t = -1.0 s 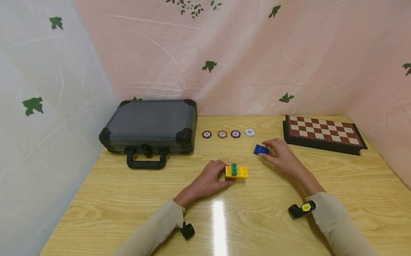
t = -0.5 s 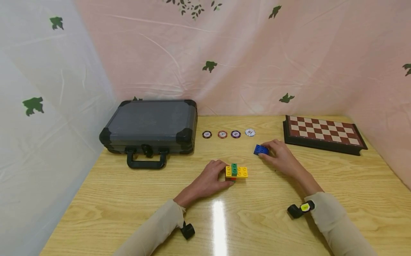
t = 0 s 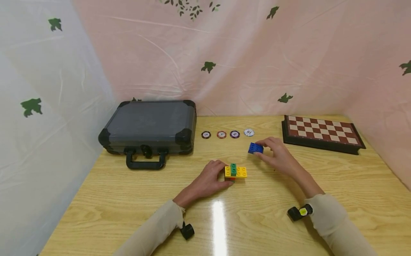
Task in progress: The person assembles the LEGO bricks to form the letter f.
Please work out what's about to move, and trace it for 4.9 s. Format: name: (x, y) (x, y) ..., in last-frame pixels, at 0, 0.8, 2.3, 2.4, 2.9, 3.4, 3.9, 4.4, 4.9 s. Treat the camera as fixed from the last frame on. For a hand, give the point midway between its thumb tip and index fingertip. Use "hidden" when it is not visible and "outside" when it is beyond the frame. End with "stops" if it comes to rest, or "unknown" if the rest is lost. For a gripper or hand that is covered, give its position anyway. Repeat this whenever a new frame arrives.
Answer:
blue LEGO brick: (256, 149) (246, 155) (239, 166) stops
right hand: (256, 149) (247, 157) (239, 167) (239, 167) (238, 169) (238, 168) (243, 166) (247, 170) (246, 173)

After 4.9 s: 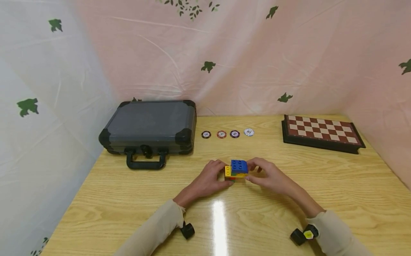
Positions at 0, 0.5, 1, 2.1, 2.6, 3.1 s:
blue LEGO brick: (240, 166) (239, 166) (239, 166) (239, 152) stops
yellow, green and red LEGO assembly: (233, 174) (233, 175) (233, 175) (234, 164) stops
left hand: (232, 176) (230, 174) (227, 172) (228, 162) stops
right hand: (246, 173) (246, 173) (246, 173) (245, 163) (243, 159) (243, 159)

